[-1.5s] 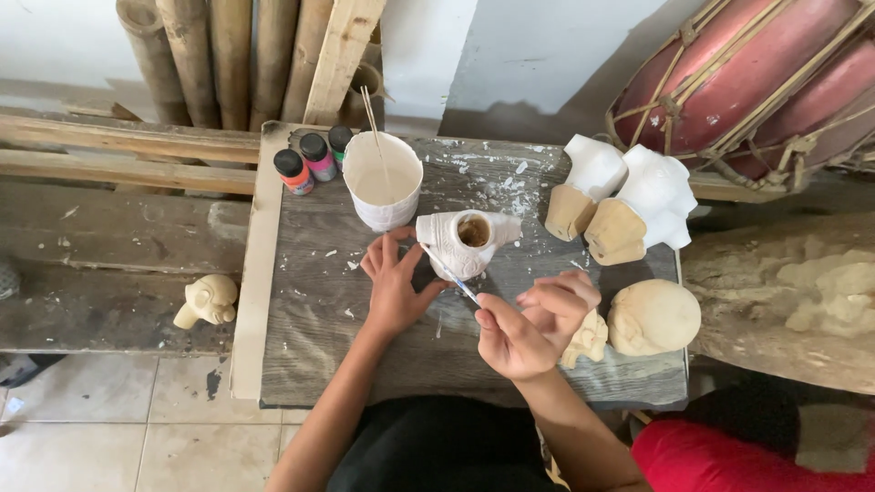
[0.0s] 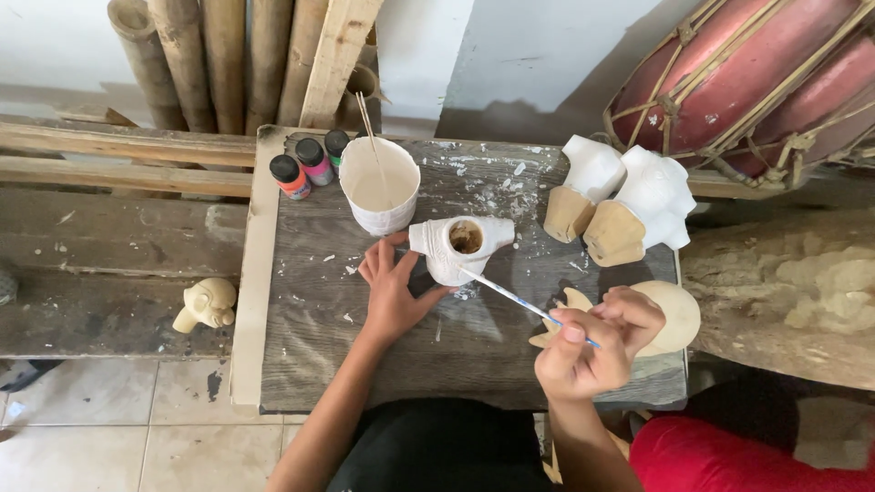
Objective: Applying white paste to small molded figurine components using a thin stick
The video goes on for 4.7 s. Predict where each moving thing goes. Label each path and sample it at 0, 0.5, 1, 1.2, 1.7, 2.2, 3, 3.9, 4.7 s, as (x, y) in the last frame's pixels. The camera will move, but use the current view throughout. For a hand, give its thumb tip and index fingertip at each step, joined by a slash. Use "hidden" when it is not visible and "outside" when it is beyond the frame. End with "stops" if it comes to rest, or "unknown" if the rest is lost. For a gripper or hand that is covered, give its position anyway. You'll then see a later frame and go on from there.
thin blue-handled brush stick: (528, 306) (491, 298) (493, 302) (498, 289) (492, 286) (589, 281) (598, 274) (587, 245) (592, 242)
right hand: (573, 325)/(559, 316) (519, 316)/(514, 311) (518, 323)/(516, 314) (521, 311)/(518, 303) (518, 314)/(511, 306) (652, 303)/(619, 296) (660, 292)/(634, 296) (644, 240)/(618, 243) (645, 224)/(625, 242)

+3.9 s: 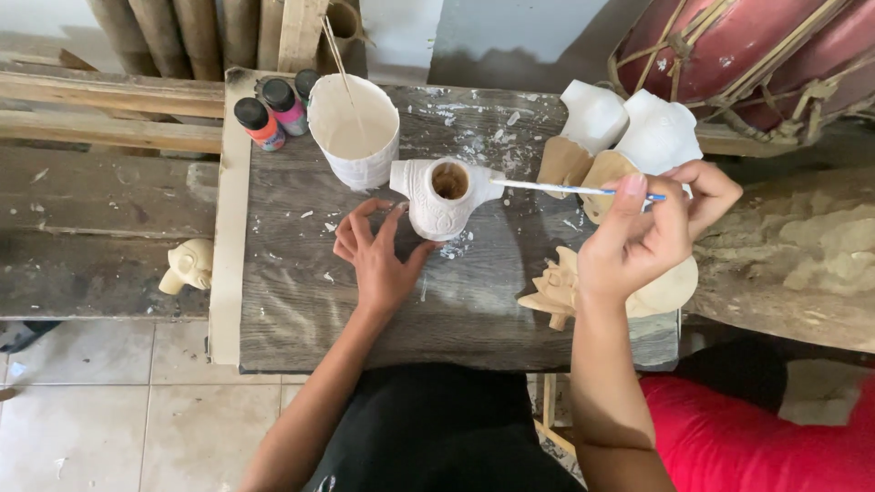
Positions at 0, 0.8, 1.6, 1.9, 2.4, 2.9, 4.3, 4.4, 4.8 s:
thin blue-handled brush stick: (577, 190) (583, 188) (585, 216) (582, 239) (584, 238) (575, 240) (562, 232) (564, 234) (554, 239)
left hand: (436, 242)/(404, 209) (432, 246)/(404, 207) (443, 253)/(405, 209) (438, 258)/(409, 205) (450, 253)/(405, 212) (439, 254)/(406, 206) (451, 256)/(397, 223) (448, 250)/(397, 219) (427, 251)/(396, 210)
right hand: (641, 180)/(612, 188) (643, 166)/(620, 188) (645, 193)/(622, 216) (644, 223)/(619, 240) (648, 228)/(622, 240) (642, 229)/(617, 241) (625, 224)/(600, 234) (626, 225)/(602, 235) (614, 227)/(591, 238)

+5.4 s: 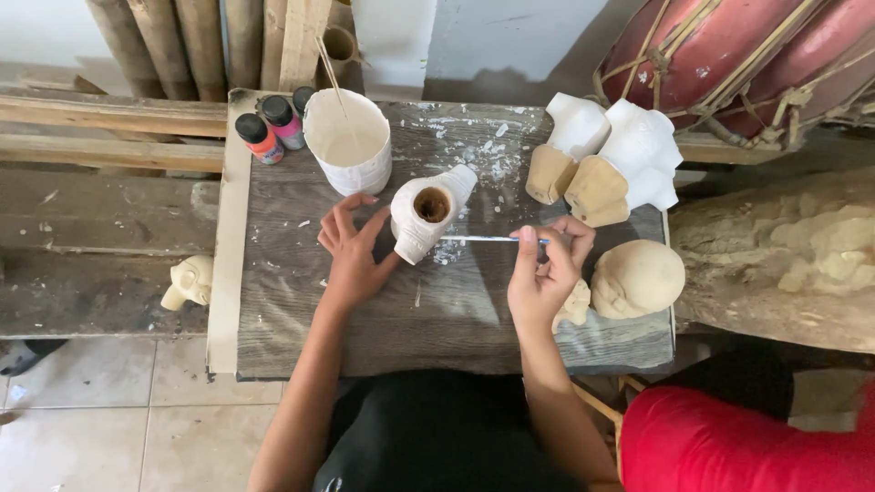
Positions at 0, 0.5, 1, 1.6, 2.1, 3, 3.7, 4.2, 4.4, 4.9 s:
white-coated figurine torso: (428, 213) (428, 214) (433, 213) (434, 210) (443, 226) (435, 229) (432, 230) (430, 230) stops
thin blue-handled brush stick: (494, 239) (501, 243) (513, 245) (545, 257) (559, 268) (557, 259) (553, 258) (538, 254) (520, 245) (492, 200)
left hand: (407, 253)/(391, 214) (409, 259)/(386, 217) (415, 247)/(389, 226) (431, 263)/(399, 231) (435, 282)/(408, 257) (425, 273)/(411, 271) (425, 273)/(412, 275) (423, 274)/(405, 275) (424, 272)/(402, 275) (417, 272)/(388, 264)
right hand: (528, 228)/(516, 238) (536, 238)/(525, 246) (550, 244)/(537, 249) (596, 261)/(577, 266) (618, 272)/(592, 276) (617, 261)/(589, 267) (611, 261)/(585, 268) (589, 255)/(569, 263) (564, 242)/(548, 250) (535, 184)/(521, 198)

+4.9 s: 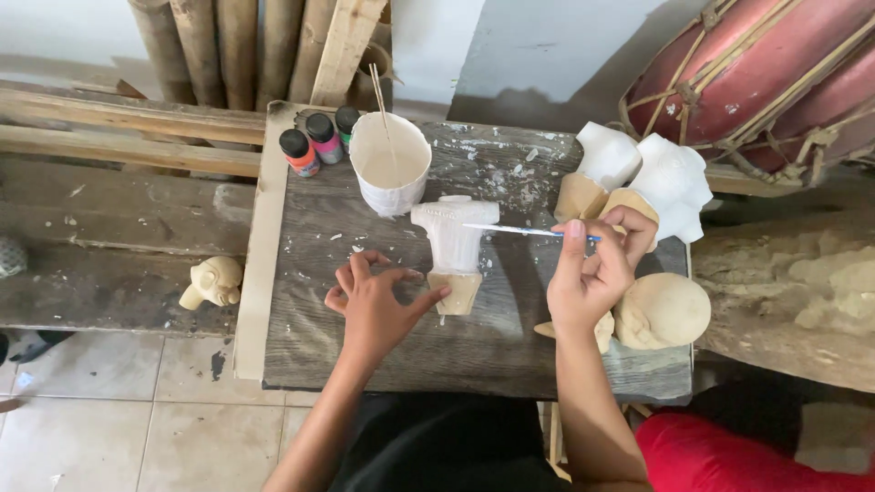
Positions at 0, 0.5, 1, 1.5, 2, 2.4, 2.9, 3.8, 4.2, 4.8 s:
thin blue-handled brush stick: (532, 231) (461, 159) (392, 154) (392, 155) (423, 141) (460, 138) (518, 188) (518, 209) (510, 218) (507, 260)
left hand: (447, 293)/(416, 282) (408, 226)/(350, 186) (406, 210)/(353, 182) (404, 208)/(355, 186) (405, 207)/(354, 185) (394, 211)/(357, 189) (371, 215)/(352, 191) (370, 216)/(357, 193) stops
right hand: (577, 219)/(560, 231) (496, 131)/(498, 156) (392, 156)/(401, 153) (388, 153)/(401, 154) (439, 113)/(455, 133) (497, 97)/(493, 123) (564, 150)/(553, 172) (548, 181)/(547, 200) (535, 212)/(537, 224) (536, 249)/(533, 260)

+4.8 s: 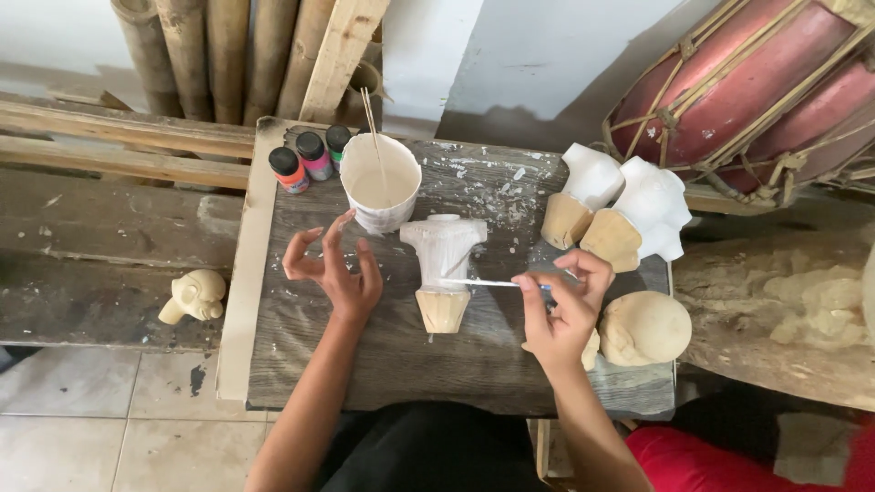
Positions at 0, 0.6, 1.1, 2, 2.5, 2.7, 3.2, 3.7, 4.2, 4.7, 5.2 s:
thin blue-handled brush stick: (495, 283) (498, 267) (489, 262) (477, 233) (477, 232) (471, 242) (463, 244) (450, 244) (462, 238) (453, 236) (472, 242)
right hand: (524, 273)/(520, 283) (525, 247)/(525, 263) (514, 240)/(516, 256) (504, 210)/(506, 227) (494, 219)/(492, 230) (490, 223)/(493, 236) (480, 228)/(483, 239) (466, 235)/(472, 246) (483, 228)/(486, 238) (474, 227)/(477, 237) (492, 232)/(496, 244)

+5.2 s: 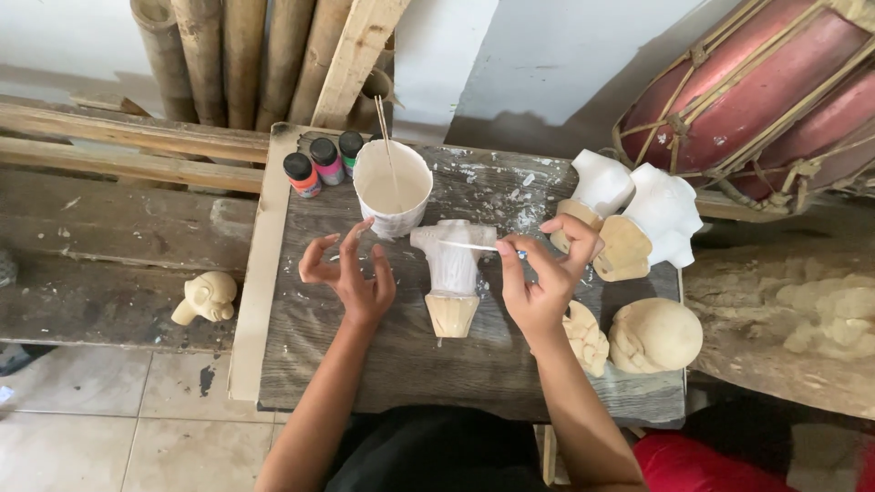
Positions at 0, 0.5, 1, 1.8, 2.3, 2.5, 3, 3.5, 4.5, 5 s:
thin blue-handled brush stick: (483, 247) (510, 258) (508, 259) (509, 253) (508, 243) (509, 253) (521, 248) (526, 272) (537, 249) (542, 246)
left hand: (376, 245)/(370, 225) (389, 251)/(373, 230) (454, 332)/(411, 289) (458, 332)/(431, 300) stops
right hand: (503, 238)/(507, 249) (536, 246)/(534, 260) (537, 248)/(532, 258) (538, 241)/(536, 251) (538, 235)/(531, 240) (539, 242)/(533, 251) (558, 239)/(550, 245) (562, 260)/(553, 270) (577, 243)/(563, 251) (587, 246)/(569, 244)

